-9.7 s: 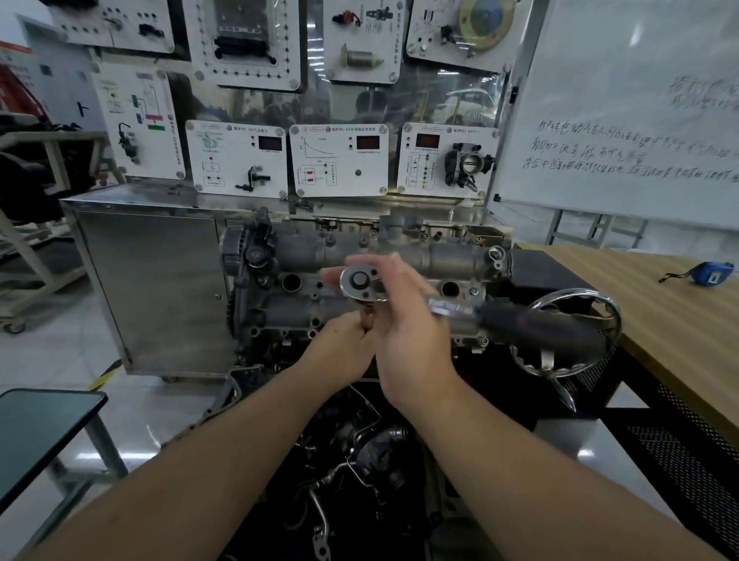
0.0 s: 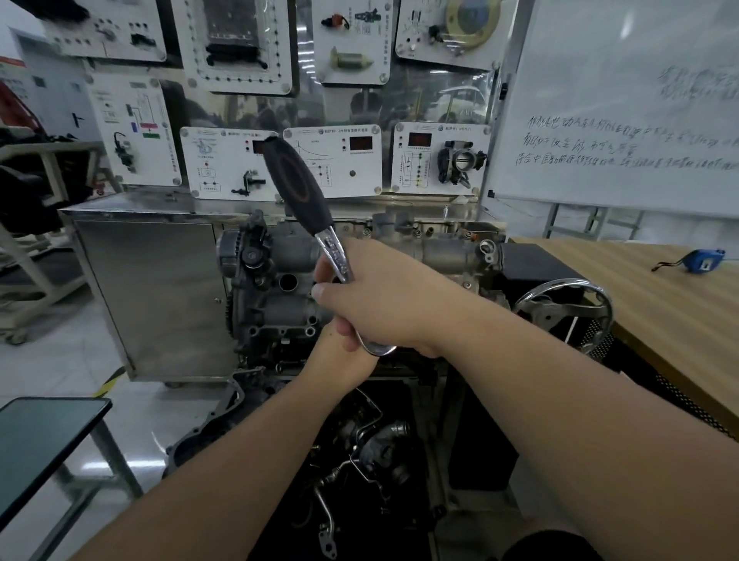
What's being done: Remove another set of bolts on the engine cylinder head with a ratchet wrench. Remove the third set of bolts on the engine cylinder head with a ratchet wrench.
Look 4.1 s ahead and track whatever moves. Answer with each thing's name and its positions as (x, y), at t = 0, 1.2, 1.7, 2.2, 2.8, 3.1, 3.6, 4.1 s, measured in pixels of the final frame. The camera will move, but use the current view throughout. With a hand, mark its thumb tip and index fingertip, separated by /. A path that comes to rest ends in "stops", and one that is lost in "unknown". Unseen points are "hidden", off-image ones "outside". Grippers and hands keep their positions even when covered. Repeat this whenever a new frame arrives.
black-handled ratchet wrench with socket extension: (328, 241) (435, 192) (519, 204) (461, 238) (432, 259) (458, 250) (454, 263) (432, 157)
left hand: (383, 335)/(378, 331) (406, 345)/(395, 335) (398, 348)/(396, 335) (382, 361)/(372, 346) (383, 377)/(385, 371) (385, 343)/(371, 316) (371, 309)/(363, 282) (350, 266)/(324, 220)
right hand: (320, 283)/(323, 286) (388, 257)/(386, 271) (461, 266)/(466, 276) (416, 294)/(417, 298) (389, 304)/(388, 309) (391, 283)/(397, 299) (379, 253)/(383, 281) (381, 151)/(369, 179)

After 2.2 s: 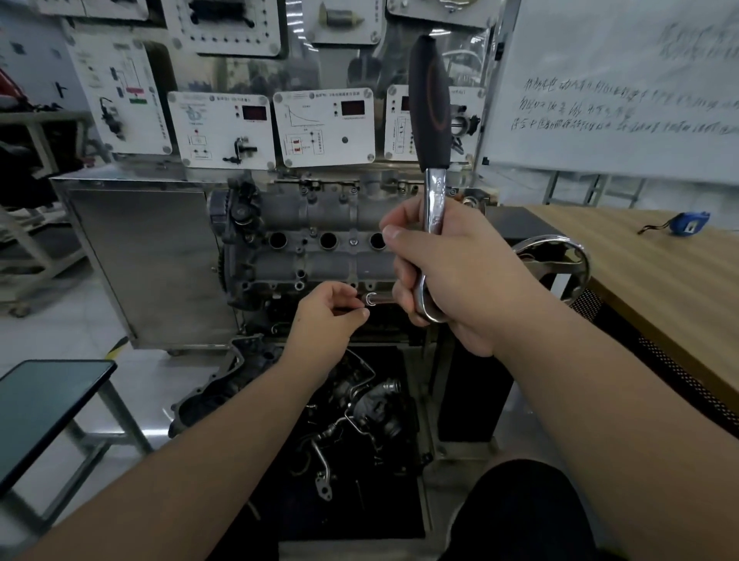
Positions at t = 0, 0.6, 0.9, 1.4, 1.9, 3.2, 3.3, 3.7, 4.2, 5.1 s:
black-handled ratchet wrench with socket extension: (435, 185) (408, 206) (431, 195) (428, 209) (407, 105) (377, 84) (377, 82) (377, 80) (373, 78) (369, 80)
left hand: (366, 309)/(357, 295) (366, 323)/(367, 315) (366, 290)/(355, 267) (354, 260)/(347, 235) (335, 221)/(310, 176) (332, 254)/(331, 236) stops
right hand: (387, 230)/(386, 233) (363, 242)/(362, 245) (362, 219)/(366, 231) (353, 194)/(356, 219) (358, 99)/(347, 127) (342, 92)/(333, 112) (342, 91)/(333, 111) (342, 90)/(333, 108) (336, 88)/(328, 109) (332, 91)/(325, 112)

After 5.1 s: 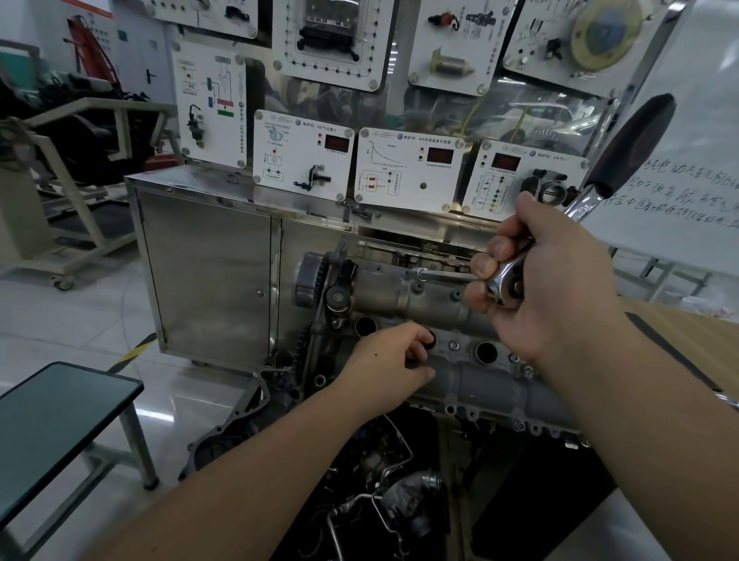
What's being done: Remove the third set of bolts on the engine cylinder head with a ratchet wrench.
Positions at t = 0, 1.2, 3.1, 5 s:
black-handled ratchet wrench with socket extension: (584, 202) (582, 206) (487, 217) (515, 125)
left hand: (432, 369)/(432, 338) (459, 327)/(427, 265) (412, 250)/(395, 266) (424, 249)/(401, 268)
right hand: (512, 197)/(505, 229) (513, 202)/(506, 231) (440, 135)/(401, 151) (436, 145)/(423, 155)

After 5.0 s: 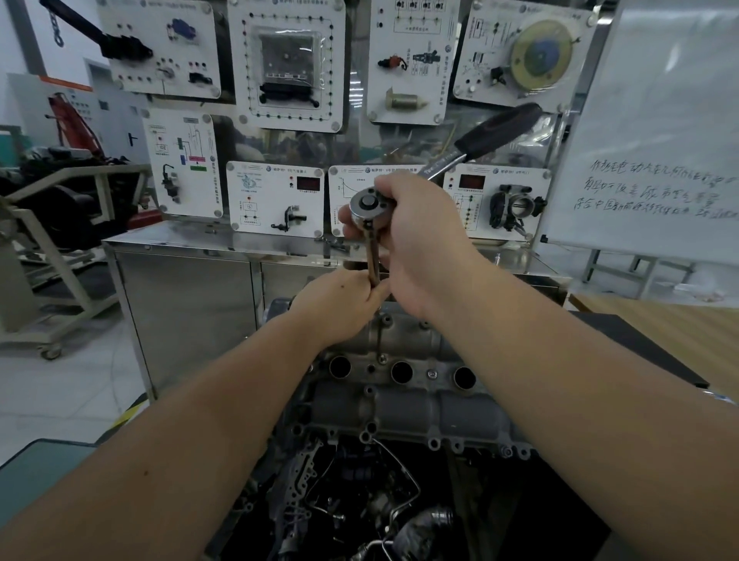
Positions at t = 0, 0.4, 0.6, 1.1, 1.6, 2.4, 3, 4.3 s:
black-handled ratchet wrench with socket extension: (448, 160) (302, 190) (318, 300) (475, 212) (428, 158) (468, 213) (300, 179) (414, 275)
right hand: (372, 189)/(366, 196) (364, 216)/(349, 217) (312, 233)/(321, 223) (389, 179)/(349, 203) (382, 166)/(392, 165) (406, 186)/(357, 195) (335, 202)/(332, 208) (396, 187)/(356, 170)

